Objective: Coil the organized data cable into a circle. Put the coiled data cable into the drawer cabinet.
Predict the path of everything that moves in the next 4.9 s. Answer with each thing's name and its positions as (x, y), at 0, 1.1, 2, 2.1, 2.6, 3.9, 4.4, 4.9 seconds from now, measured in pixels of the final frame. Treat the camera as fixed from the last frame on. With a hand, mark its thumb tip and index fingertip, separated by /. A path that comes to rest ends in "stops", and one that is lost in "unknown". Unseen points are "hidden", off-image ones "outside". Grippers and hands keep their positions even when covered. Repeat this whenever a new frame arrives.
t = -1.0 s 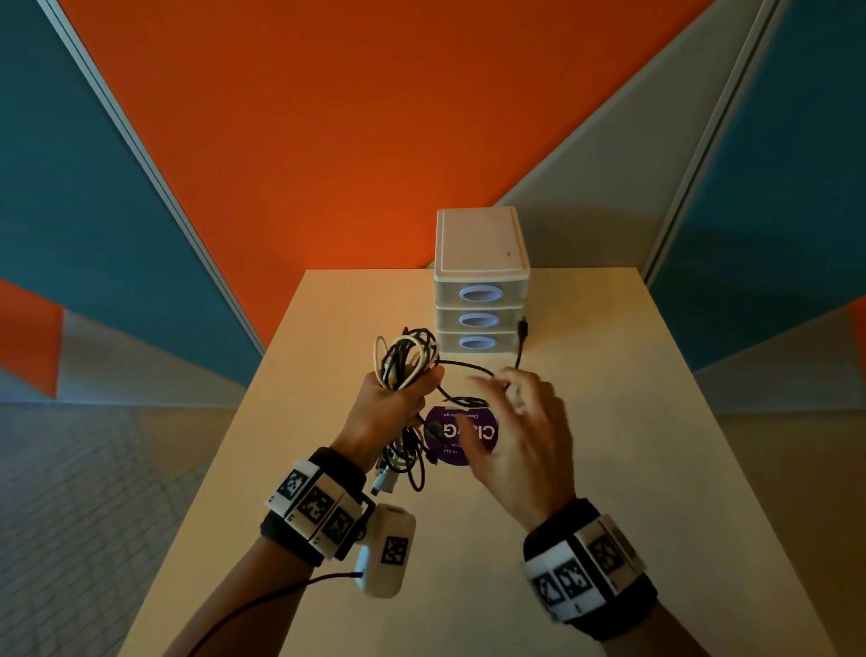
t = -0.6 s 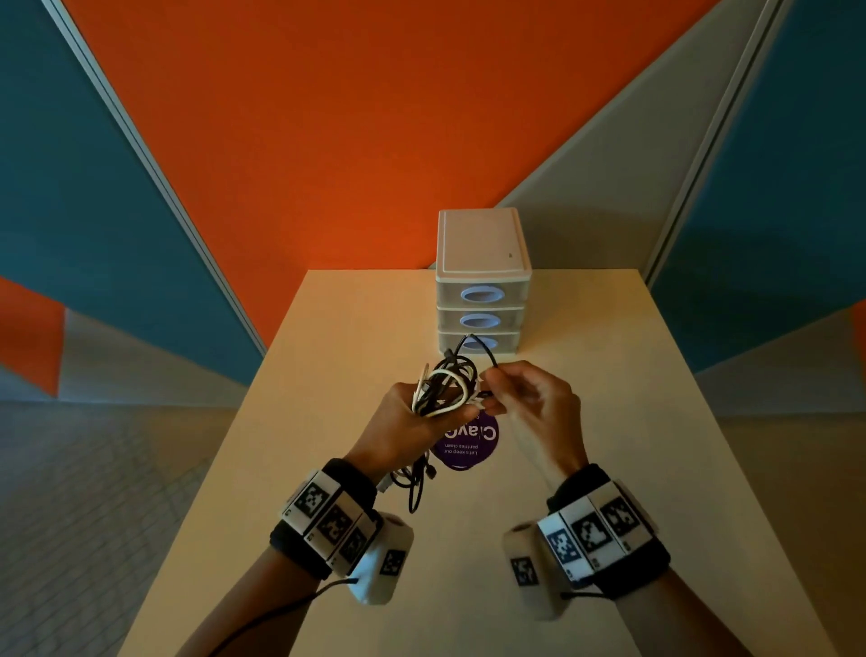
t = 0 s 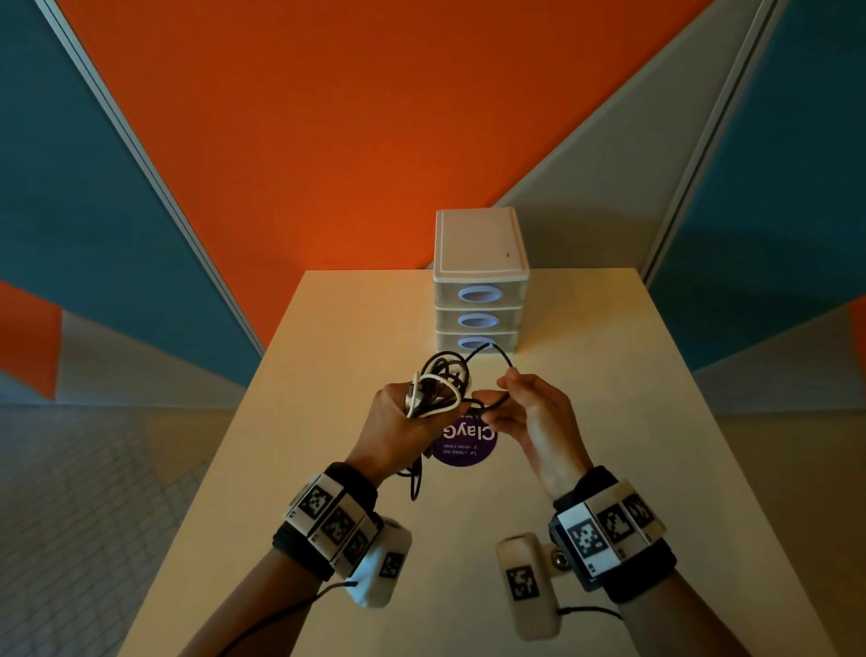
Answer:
black and white cable bundle: (432, 406) (383, 411) (426, 409) (425, 408) (416, 391) (356, 368) (391, 391) (430, 418)
left hand: (462, 403)/(457, 408) (403, 369)/(414, 395) (437, 360)/(441, 401) (428, 354)/(440, 399) (435, 356)/(447, 377) (364, 318)/(370, 349) (415, 340)/(409, 366) (474, 405)/(472, 412)
right hand: (509, 368)/(495, 385) (524, 422)/(511, 380) (471, 343)/(478, 334) (471, 345)/(478, 338) (463, 368)/(459, 348) (455, 453)/(455, 427) (505, 439)/(479, 424) (456, 385)/(458, 366)

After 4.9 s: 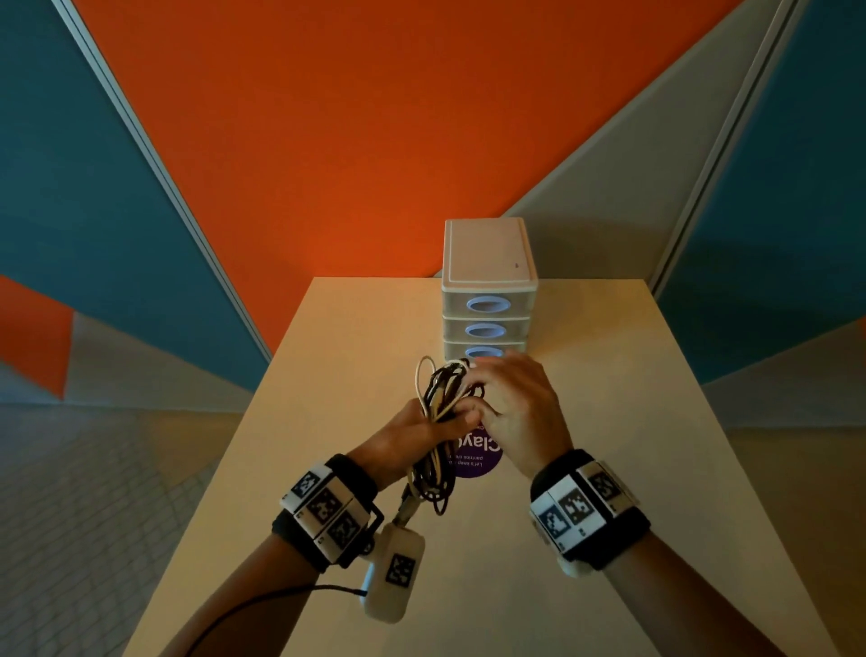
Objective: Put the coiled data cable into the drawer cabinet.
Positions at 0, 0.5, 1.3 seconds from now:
black and white cable bundle: (438, 429) (405, 442) (390, 451)
left hand: (483, 417)/(480, 424) (427, 410)/(427, 432) (412, 428)/(403, 445)
right hand: (465, 396)/(467, 377) (486, 395)/(477, 396) (488, 381)/(483, 375)

